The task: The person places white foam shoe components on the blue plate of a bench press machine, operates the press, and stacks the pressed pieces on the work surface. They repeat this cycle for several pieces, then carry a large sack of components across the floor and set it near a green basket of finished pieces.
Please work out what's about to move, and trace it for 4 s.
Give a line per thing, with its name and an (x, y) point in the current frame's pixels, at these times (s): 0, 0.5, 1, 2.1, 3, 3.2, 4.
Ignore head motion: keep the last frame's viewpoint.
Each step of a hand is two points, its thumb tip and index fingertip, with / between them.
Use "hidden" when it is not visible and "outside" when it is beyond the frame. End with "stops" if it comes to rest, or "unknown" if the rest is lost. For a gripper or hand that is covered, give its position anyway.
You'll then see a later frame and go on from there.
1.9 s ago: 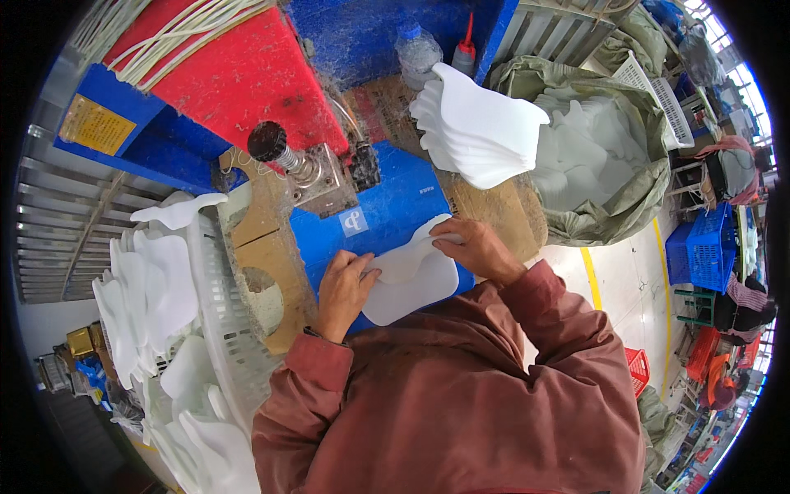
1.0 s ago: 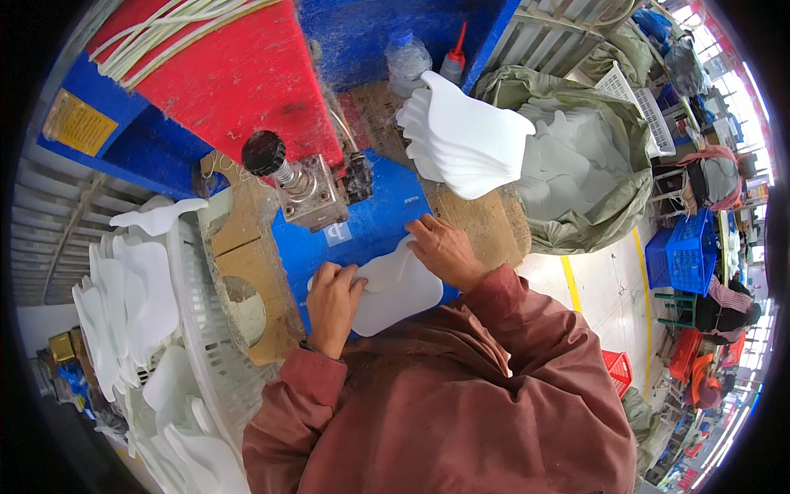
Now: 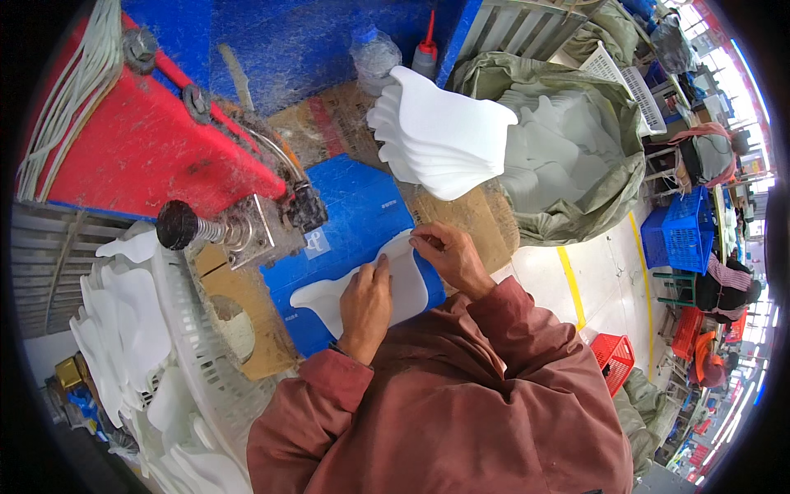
white foam shoe panel: (393, 291) (393, 291) (394, 291) (359, 294) (367, 329) (367, 342) (377, 357)
narrow white foam strip: (355, 279) (355, 280) (353, 280) (356, 274) (363, 317) (362, 326) (367, 330)
left hand: (386, 279)/(383, 257) (383, 280)/(383, 256) (386, 281)/(383, 256) (393, 274)/(390, 255) (362, 329)/(355, 304) (356, 338)/(352, 318) (356, 347)/(357, 326)
right hand: (418, 244)/(416, 234) (415, 236)/(416, 229) (415, 232)/(419, 226) (408, 234)/(408, 233) (407, 316)/(398, 297) (408, 324)/(396, 302) (411, 327)/(396, 309)

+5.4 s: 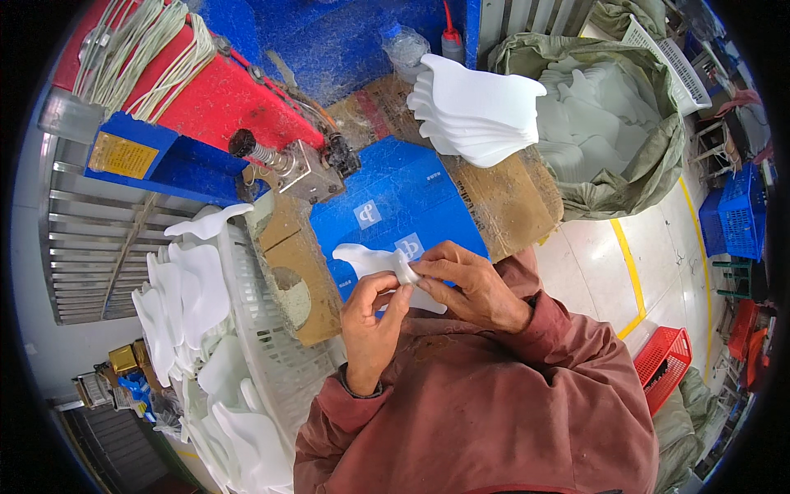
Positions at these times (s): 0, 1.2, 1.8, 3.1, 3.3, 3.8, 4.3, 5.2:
white foam shoe panel: (401, 282) (408, 305) (430, 326) (402, 320) (384, 343) (206, 458) (244, 440) hidden
narrow white foam strip: (385, 262) (390, 268) (419, 286) (385, 308) (364, 328) (188, 453) hidden hidden
white foam shoe panel: (484, 99) (484, 99) (484, 99) (484, 99) (484, 99) (484, 99) (485, 97) (468, 61)
left hand: (406, 290)/(398, 282) (392, 283)/(391, 272) (417, 309)/(414, 282) (360, 354)/(349, 317) (334, 386)/(328, 353) outside (228, 455)/(203, 450) (370, 298)/(369, 277)
right hand: (425, 287)/(414, 267) (415, 295)/(414, 274) (435, 291)/(422, 276) (412, 238)/(411, 231) (389, 248)/(377, 235) (368, 306)/(354, 305) (454, 165)/(451, 144) (521, 84)/(514, 74)

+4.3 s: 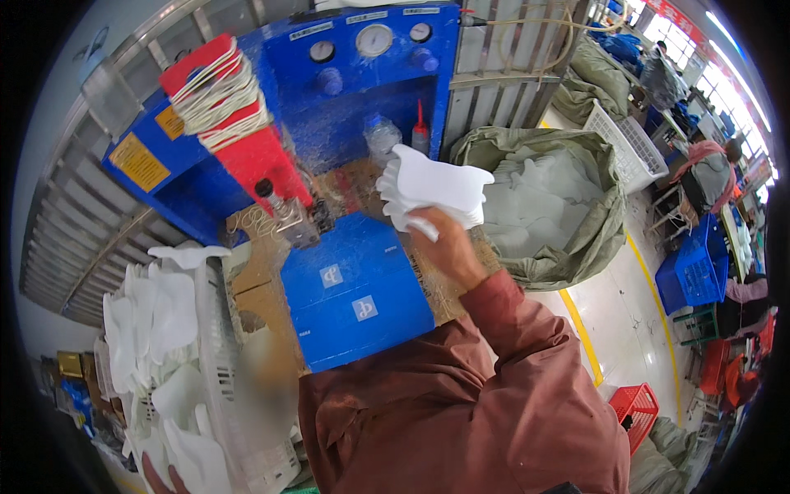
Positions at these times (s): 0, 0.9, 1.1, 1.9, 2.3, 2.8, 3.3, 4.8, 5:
white foam shoe panel: (441, 184) (434, 150) (456, 152) (316, 339) (293, 326) (295, 315) (329, 283) (372, 277) (382, 278)
left hand: (174, 469)/(148, 458) (326, 348)/(326, 330) (334, 333)/(339, 315) (289, 358)/(286, 335) (262, 346)/(254, 324) (264, 328)/(256, 306) (292, 296)/(293, 279) (335, 289)/(333, 269) (349, 291)/(346, 271)
right hand: (407, 238)/(406, 221) (472, 173)/(468, 164) (499, 198)/(495, 180) (347, 303)/(340, 291) (327, 286)/(319, 273) (338, 272)/(328, 263) (379, 239)/(371, 229) (431, 246)/(423, 235) (445, 251)/(436, 239)

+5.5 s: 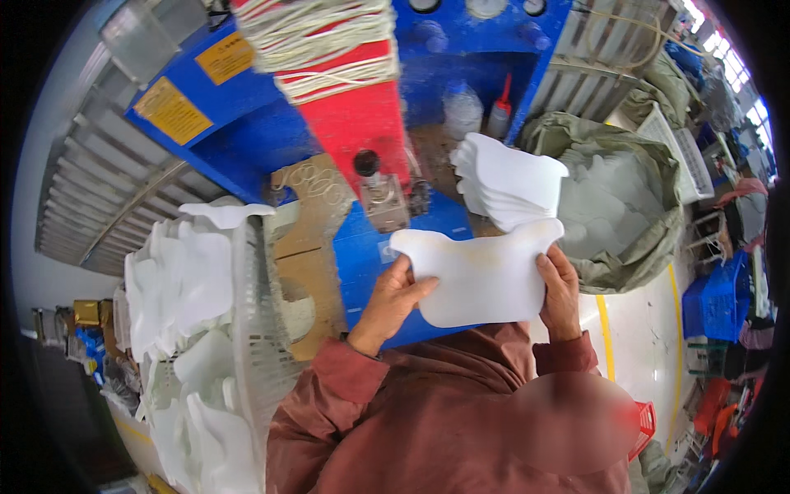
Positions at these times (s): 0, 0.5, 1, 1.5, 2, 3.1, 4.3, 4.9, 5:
white foam shoe panel: (480, 279) (417, 307) stops
narrow white foam strip: (226, 215) (226, 215) (240, 215) (226, 208) (359, 307) (416, 298) (415, 294) stops
left hand: (436, 281)/(435, 265) (337, 297)/(339, 288) (228, 218)/(227, 204) (216, 214)/(218, 206) (334, 326)/(338, 297) (355, 311)/(349, 302) (356, 298)/(352, 297) (351, 297)/(350, 291) (360, 296)/(362, 288)
right hand: (541, 258)/(531, 244) (479, 280)/(470, 270) (499, 290)/(498, 280) (488, 298)/(485, 285) (416, 349)/(406, 307) (433, 333)/(415, 307) (424, 313)/(414, 299) stops

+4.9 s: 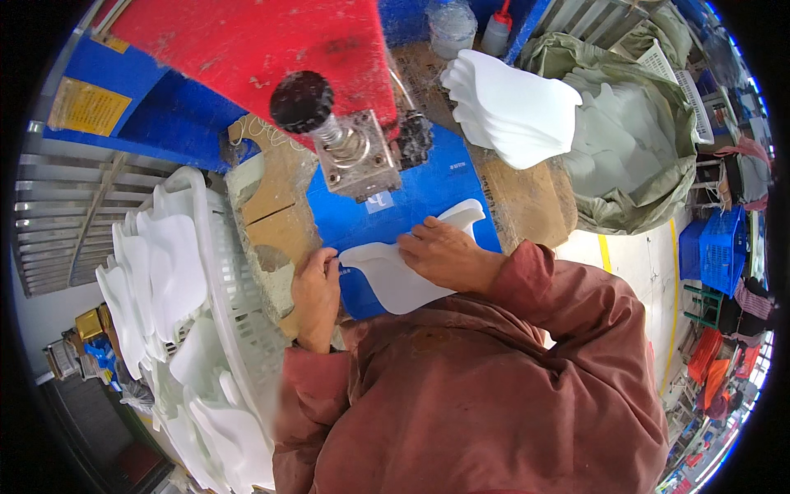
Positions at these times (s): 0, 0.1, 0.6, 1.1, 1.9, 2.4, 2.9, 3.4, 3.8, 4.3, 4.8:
white foam shoe panel: (407, 279) (407, 279) (407, 279) (407, 279) (407, 279) (407, 279) (407, 279) (437, 264) (443, 258) (447, 255) (459, 254)
left hand: (336, 257)/(335, 250) (347, 257)/(348, 247) (389, 259)/(384, 244) (390, 259)/(384, 246) (423, 258)/(410, 236) (423, 257)/(410, 237) (423, 257)/(412, 238) (429, 254)/(422, 235) (441, 250)/(438, 231) (440, 253)/(441, 228) (434, 247)/(436, 225)
right hand: (419, 263)/(412, 253) (419, 263)/(412, 253) (439, 252)/(430, 235) (460, 248)/(462, 239) (450, 225)/(448, 214) (447, 222)/(445, 215) (447, 222)/(447, 214) (446, 221)/(445, 215) (469, 215)/(467, 203) (474, 211)/(476, 206) (467, 208)/(468, 204)

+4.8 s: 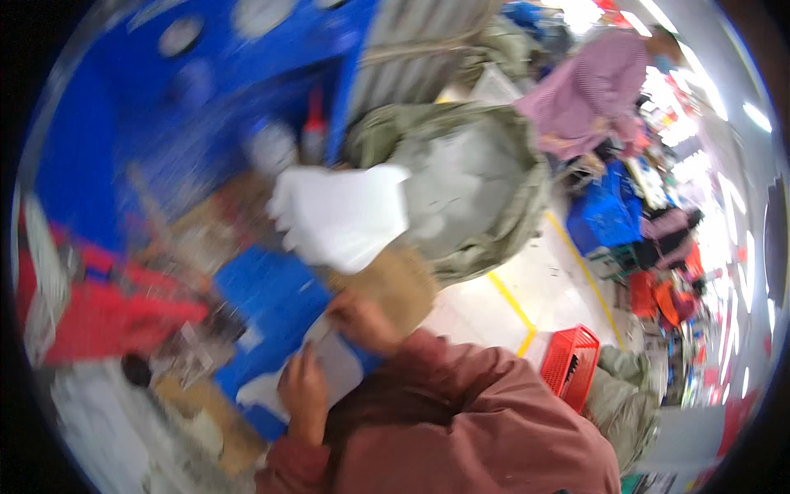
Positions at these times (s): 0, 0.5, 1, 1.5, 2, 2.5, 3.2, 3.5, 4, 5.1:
white foam shoe panel: (327, 369) (330, 374) (320, 386) (302, 455) (286, 485) outside outside hidden hidden hidden
narrow white foam strip: (296, 359) (300, 343) (287, 350) (310, 389) (277, 413) (258, 460) outside hidden hidden hidden
left hand: (315, 362)/(308, 343) (308, 360)/(300, 341) (293, 361)/(277, 341) (306, 397)/(293, 380) (266, 467)/(251, 447) outside/(250, 493) outside unknown
right hand: (331, 316)/(331, 312) (318, 315)/(320, 307) (295, 334)/(299, 322) (335, 384)/(325, 376) (312, 368)/(289, 351) (280, 388)/(259, 385) (268, 397)/(244, 395) (277, 397)/(263, 398) (309, 381)/(298, 378) (357, 242)/(356, 215)

